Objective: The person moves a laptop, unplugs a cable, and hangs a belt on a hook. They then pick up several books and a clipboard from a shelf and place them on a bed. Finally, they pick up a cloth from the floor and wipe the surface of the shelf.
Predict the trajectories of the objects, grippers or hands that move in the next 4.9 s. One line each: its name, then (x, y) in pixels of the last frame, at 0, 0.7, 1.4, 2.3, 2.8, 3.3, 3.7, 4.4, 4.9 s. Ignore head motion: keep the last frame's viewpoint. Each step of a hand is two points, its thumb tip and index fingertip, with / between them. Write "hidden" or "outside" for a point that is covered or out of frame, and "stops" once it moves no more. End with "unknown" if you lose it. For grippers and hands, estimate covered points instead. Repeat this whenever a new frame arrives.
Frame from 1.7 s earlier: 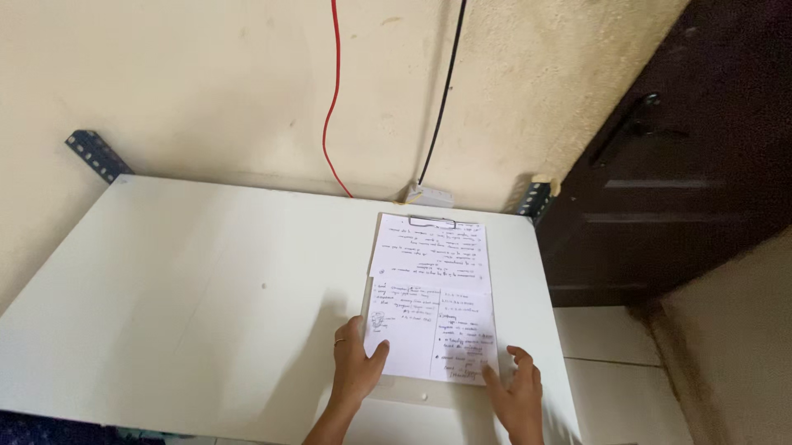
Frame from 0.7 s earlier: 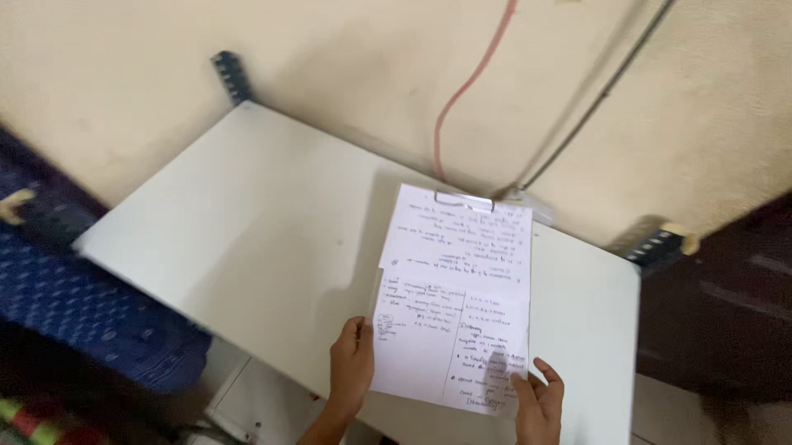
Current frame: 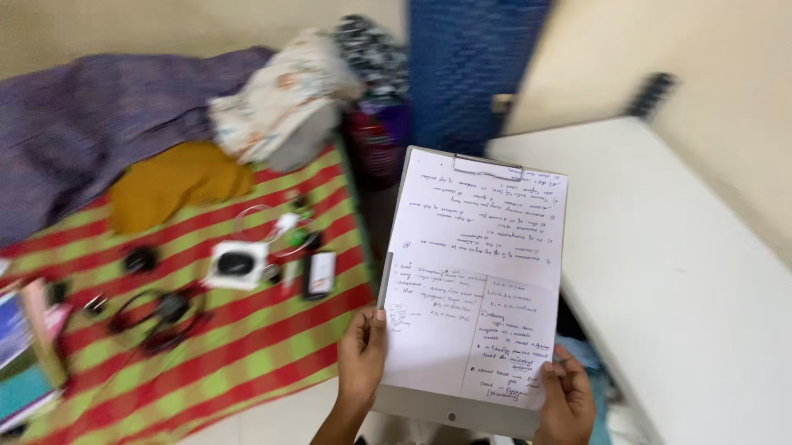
clipboard with handwritten paper: (474, 290) (201, 332) (44, 333) outside (0, 356) outside outside hidden hidden
left hand: (380, 314)/(389, 318) (93, 440)/(112, 425) outside outside outside outside (27, 359)/(34, 351) (197, 374)/(211, 364) (315, 334)/(324, 327)
right hand: (547, 366)/(555, 348) (321, 319)/(320, 303) (158, 293)/(157, 279) (59, 330)/(65, 320) (54, 355)/(70, 343) (11, 357)/(18, 347) (44, 352)/(52, 341) (197, 416)/(207, 404) (320, 358)/(325, 349)

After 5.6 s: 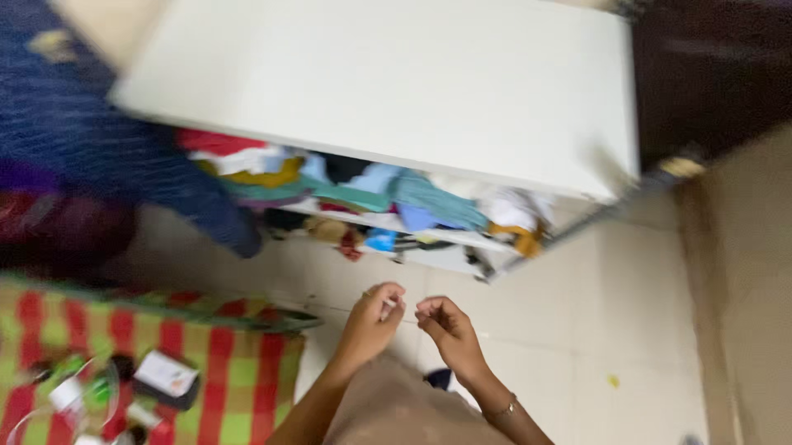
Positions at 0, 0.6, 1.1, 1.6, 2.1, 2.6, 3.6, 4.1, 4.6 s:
left hand: (405, 306)/(405, 294) (679, 357)/(685, 351) outside outside outside outside outside outside outside
right hand: (424, 320)/(421, 310) (687, 387)/(694, 374) outside outside outside outside outside outside outside

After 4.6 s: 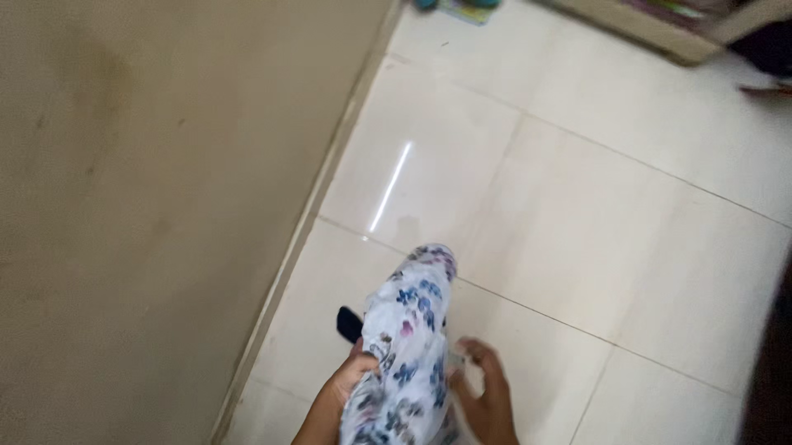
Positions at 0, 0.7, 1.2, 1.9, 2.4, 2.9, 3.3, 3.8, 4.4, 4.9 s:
white cloth with blue and purple flowers: (406, 352) (468, 313) (541, 312) (560, 391) outside outside outside outside outside outside
left hand: (377, 368)/(393, 330) (520, 281)/(508, 265) (648, 304)/(643, 301) outside outside outside outside outside outside outside
right hand: (446, 374)/(457, 349) (580, 377)/(592, 357) outside outside outside outside outside unknown

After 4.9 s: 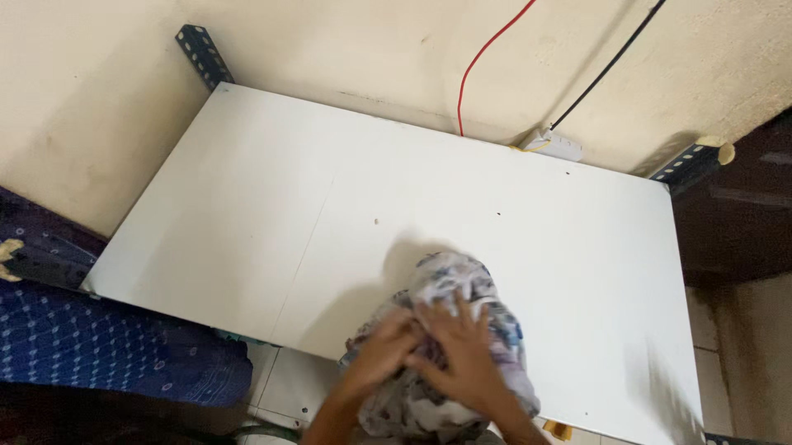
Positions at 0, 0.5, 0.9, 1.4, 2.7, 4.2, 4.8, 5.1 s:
white cloth with blue and purple flowers: (439, 346) (346, 304) (546, 259) (414, 282) (542, 242) (604, 325) (700, 410) (649, 418)
left hand: (413, 323)/(419, 320) (266, 270)/(251, 252) (298, 254)/(269, 229) (377, 209)/(365, 187) (407, 203)/(386, 176) (401, 220)/(380, 193) (391, 223)/(371, 191) (437, 248)/(423, 211)
right hand: (417, 362)/(422, 308) (331, 280)/(319, 259) (553, 203)/(553, 180) (389, 281)/(386, 248) (575, 210)/(586, 189) (606, 335)/(639, 314) (691, 413)/(731, 396) (652, 430)/(704, 425)

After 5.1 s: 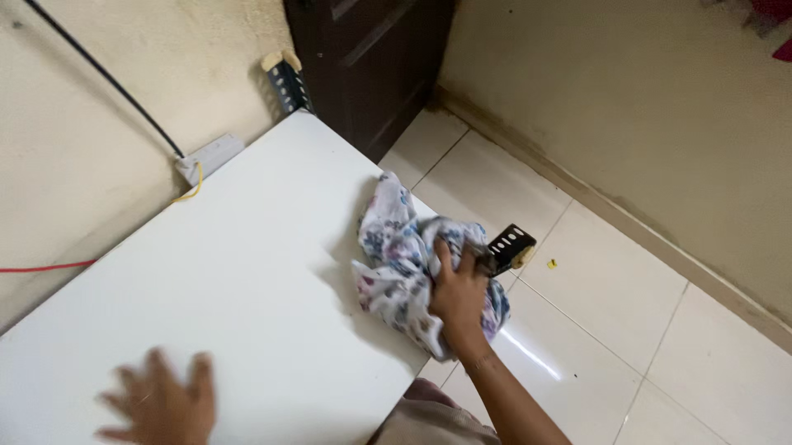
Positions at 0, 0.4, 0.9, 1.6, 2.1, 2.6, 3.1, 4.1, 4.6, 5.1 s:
white cloth with blue and purple flowers: (423, 269) (405, 281) (289, 188) (289, 204) (258, 230) (178, 282) (112, 358) outside outside outside
left hand: (202, 360)/(147, 356) (289, 309)/(253, 288) (284, 303)/(248, 283) (267, 302)/(235, 285) (231, 324)/(204, 312) outside outside outside outside outside
right hand: (432, 272)/(440, 236) (435, 276)/(417, 240) (303, 164)/(292, 149) (262, 245)/(256, 215) (228, 266)/(216, 250) (116, 337)/(98, 311) (59, 435)/(33, 409) outside outside outside

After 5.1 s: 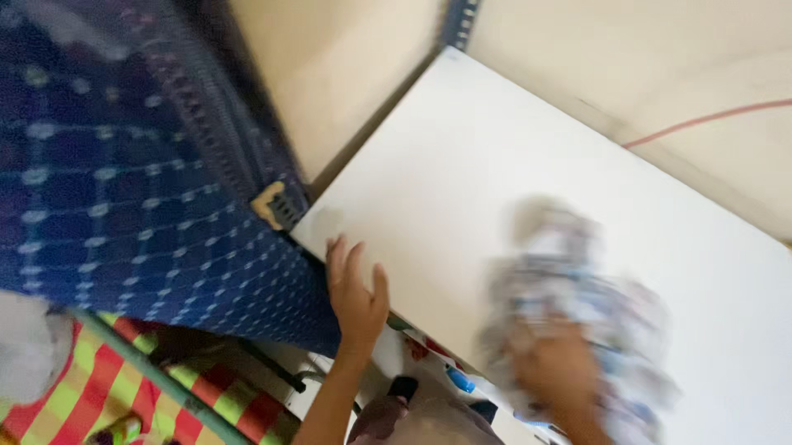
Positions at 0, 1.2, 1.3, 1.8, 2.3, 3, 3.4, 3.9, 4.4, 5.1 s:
white cloth with blue and purple flowers: (579, 328) (611, 348) (620, 376) outside outside outside outside (789, 418) outside (717, 337)
left hand: (378, 266)/(358, 243) (436, 234)/(415, 197) (450, 241)/(427, 199) (603, 375)/(612, 327) (644, 443)/(666, 404) (645, 437)/(669, 400) (705, 409)/(720, 365) (707, 381)/(720, 338) (721, 378)/(735, 334) (653, 337)/(654, 310)
right hand: (512, 352)/(517, 323) (526, 335)/(540, 309) (541, 369)/(556, 343) outside outside outside outside outside outside (729, 230)/(750, 216)

